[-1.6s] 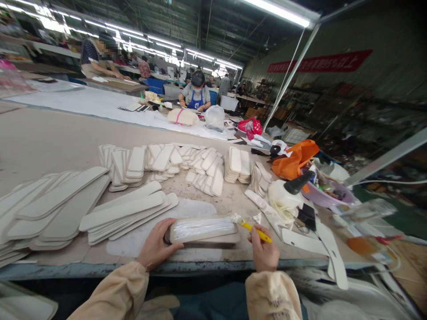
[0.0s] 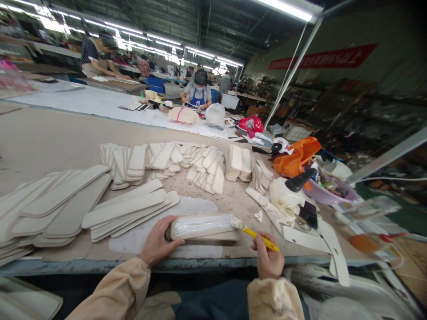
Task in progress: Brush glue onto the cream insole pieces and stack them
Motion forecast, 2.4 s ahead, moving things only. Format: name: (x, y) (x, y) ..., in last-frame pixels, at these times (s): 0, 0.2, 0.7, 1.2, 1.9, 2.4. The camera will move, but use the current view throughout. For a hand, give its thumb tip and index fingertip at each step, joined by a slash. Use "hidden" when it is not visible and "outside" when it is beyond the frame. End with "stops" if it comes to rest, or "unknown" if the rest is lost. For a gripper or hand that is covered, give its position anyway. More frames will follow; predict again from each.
yellow glue brush: (258, 236) (257, 236) (253, 238) (245, 238) (248, 235) (239, 225)
right hand: (259, 234)/(259, 234) (258, 234)/(258, 235) (255, 237)/(254, 236) (249, 238)/(246, 236) (251, 235)/(250, 233) (241, 225)/(241, 224)

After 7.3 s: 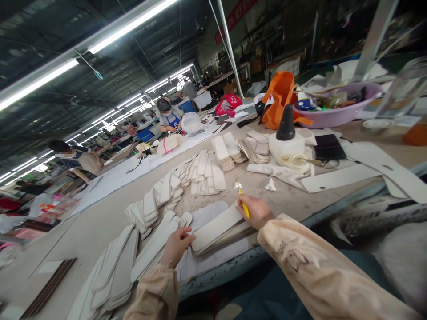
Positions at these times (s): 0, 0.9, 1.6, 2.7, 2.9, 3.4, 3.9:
left hand: (195, 235)/(192, 232) (194, 236)/(192, 236) (193, 234)/(191, 236) (188, 228)/(187, 225) (188, 229)/(188, 226) (192, 234)/(193, 233) (191, 236)/(192, 239)
right hand: (239, 207)/(239, 206) (242, 208)/(242, 202) (241, 211)/(239, 203) (236, 219)/(234, 208) stops

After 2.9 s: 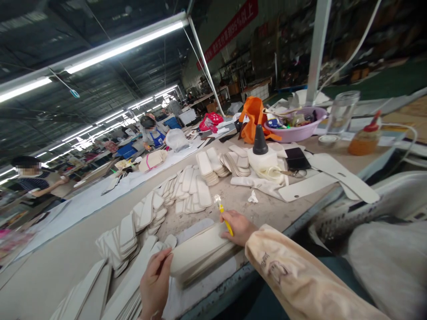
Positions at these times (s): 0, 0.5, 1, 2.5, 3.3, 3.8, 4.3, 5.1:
cream insole piece: (197, 248) (201, 254) stops
left hand: (171, 257)/(171, 252) (177, 262)/(178, 260) (175, 264)/(176, 267) (179, 269)/(175, 275) (182, 265)/(178, 269) (180, 268)/(178, 268) (182, 269)/(179, 270) (179, 268)/(178, 266)

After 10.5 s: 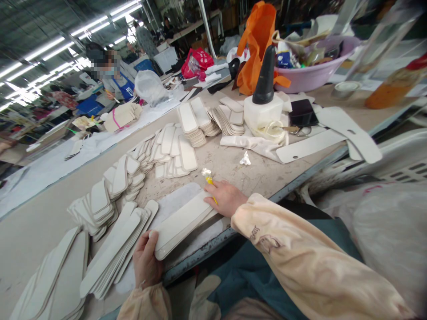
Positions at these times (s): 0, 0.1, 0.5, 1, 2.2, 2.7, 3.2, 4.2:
yellow glue brush: (210, 184) (210, 184) (210, 184) (210, 185) (209, 186) (215, 175) stops
left hand: (157, 232)/(155, 233) (156, 232)/(155, 234) (157, 232)/(156, 234) (156, 232)/(154, 235) (154, 233)/(154, 234) (154, 234)/(156, 234) (162, 256)/(150, 225) (164, 249)/(157, 227)
right hand: (206, 199)/(206, 191) (206, 199)/(206, 191) (206, 198)/(206, 191) (205, 199)/(206, 191) (205, 198)/(205, 191) (212, 184)/(209, 182) (215, 181)/(212, 180) (214, 188)/(214, 182)

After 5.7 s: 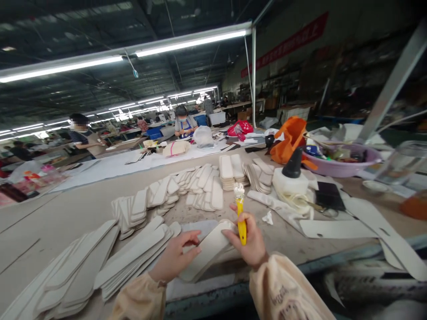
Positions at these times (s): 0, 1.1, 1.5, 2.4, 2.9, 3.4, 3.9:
cream insole piece: (208, 250) (221, 267) (222, 267) (226, 272) (227, 274) (228, 271) (227, 275)
left hand: (199, 248)/(201, 234) (217, 259)/(214, 260) (219, 260)/(217, 258) (228, 311)/(236, 315) (228, 309)/(238, 319) (225, 316)/(237, 316) (226, 318)/(234, 317)
right hand: (225, 231)/(238, 224) (228, 230)/(240, 231) (228, 229)/(239, 230) (232, 227)/(243, 226) stops

